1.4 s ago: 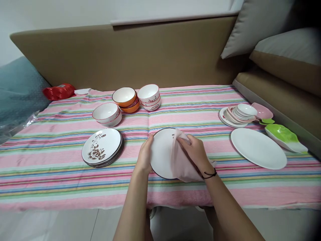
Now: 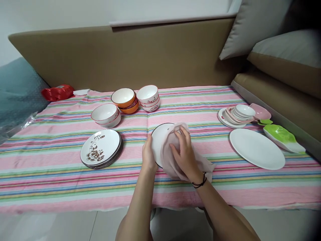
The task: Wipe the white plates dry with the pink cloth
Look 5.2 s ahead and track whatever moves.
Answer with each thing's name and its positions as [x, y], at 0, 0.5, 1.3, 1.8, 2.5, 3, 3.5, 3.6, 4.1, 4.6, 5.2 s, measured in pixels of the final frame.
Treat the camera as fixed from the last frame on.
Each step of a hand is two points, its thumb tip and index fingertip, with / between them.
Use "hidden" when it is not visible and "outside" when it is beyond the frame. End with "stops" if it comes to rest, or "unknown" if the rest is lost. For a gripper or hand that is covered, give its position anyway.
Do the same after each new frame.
white floral plate with dark rim: [168, 147] [171, 157] [172, 158] [170, 154] [167, 147] [171, 152] [165, 143] [167, 145] [172, 153] [169, 150] [167, 155]
pink cloth: [175, 155] [176, 164] [178, 166] [182, 160] [179, 159] [182, 164] [180, 159] [181, 160] [182, 164] stops
left hand: [152, 133]/[159, 131] [162, 137]/[169, 137] [168, 150]/[169, 137] [161, 139]/[161, 136] [157, 137]/[156, 133] [160, 138]/[162, 134] [153, 137]/[154, 133] [156, 137]/[156, 133] [164, 139]/[166, 135] [157, 137]/[159, 133] [157, 138]/[160, 136]
right hand: [174, 143]/[174, 131] [172, 145]/[173, 130] [171, 145]/[176, 130] [186, 135]/[189, 144] [182, 139]/[180, 130] [184, 136]/[185, 139] [183, 137]/[181, 136] [185, 137]/[185, 131] [182, 139]/[182, 134] [182, 137]/[186, 142] [186, 135]/[194, 146]

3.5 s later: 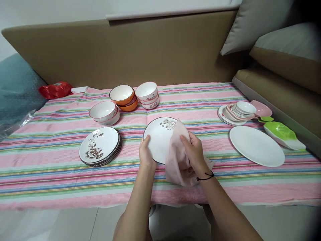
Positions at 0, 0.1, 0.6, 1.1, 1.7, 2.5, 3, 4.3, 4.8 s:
white floral plate with dark rim: [164, 141] [166, 143] [171, 151] [167, 148] [165, 153] [164, 144] [160, 140] [165, 142] [163, 142]
pink cloth: [179, 157] [179, 158] [181, 162] [181, 161] [183, 163] [182, 161] [180, 158] [181, 162] [181, 161]
left hand: [152, 135]/[152, 131] [155, 134]/[155, 130] [162, 137]/[164, 133] [156, 135]/[157, 131] [155, 136]/[158, 134] [152, 133]/[155, 129] [146, 132]/[149, 129] [152, 133]/[154, 129] [149, 132]/[152, 129]
right hand: [182, 135]/[180, 134] [184, 135]/[183, 129] [181, 137]/[181, 131] [181, 134]/[185, 139] [185, 133]/[192, 144] [186, 132]/[197, 144] [182, 133]/[180, 132] [184, 135]/[186, 135] [184, 135]/[186, 136]

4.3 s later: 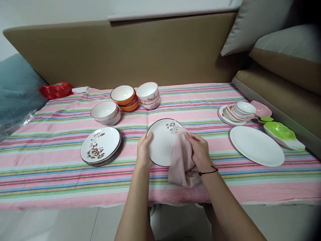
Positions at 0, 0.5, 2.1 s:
white floral plate with dark rim: [166, 142] [164, 142] [175, 163]
pink cloth: [182, 161] [182, 161] [191, 167]
left hand: [154, 132]/[156, 129] [151, 132]/[153, 128] [127, 132]/[132, 127]
right hand: [185, 135]/[187, 135] [185, 134]/[187, 136] [186, 146]/[185, 147]

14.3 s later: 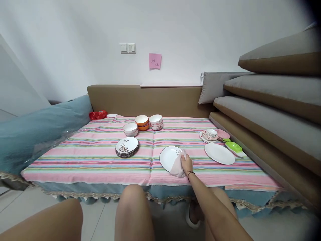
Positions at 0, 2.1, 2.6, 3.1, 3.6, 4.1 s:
white floral plate with dark rim: [172, 159] [172, 160] [171, 159] [169, 147] [171, 144] [172, 145]
pink cloth: [178, 166] [179, 167] [179, 166] [179, 157] [181, 152] [182, 154]
right hand: [182, 155]/[181, 157] [180, 156]/[179, 155] [178, 151]/[178, 151] [180, 140]/[179, 141] [183, 136]/[182, 137] [183, 137]/[183, 138]

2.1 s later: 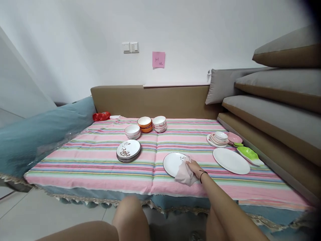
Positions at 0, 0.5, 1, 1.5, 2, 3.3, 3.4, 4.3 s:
white floral plate with dark rim: [177, 165] [176, 164] [173, 152] [176, 148] [177, 149] [174, 149] [174, 149] [171, 160]
pink cloth: [185, 173] [185, 172] [186, 163] [187, 158] [188, 160] [186, 159] [185, 159] [183, 164]
right hand: [186, 161]/[184, 160] [184, 155]/[184, 155] [186, 144]/[185, 145] [189, 140]/[188, 141] [190, 141]/[190, 142] [188, 141]/[186, 141] [189, 140]/[187, 141] [180, 144]/[186, 151]

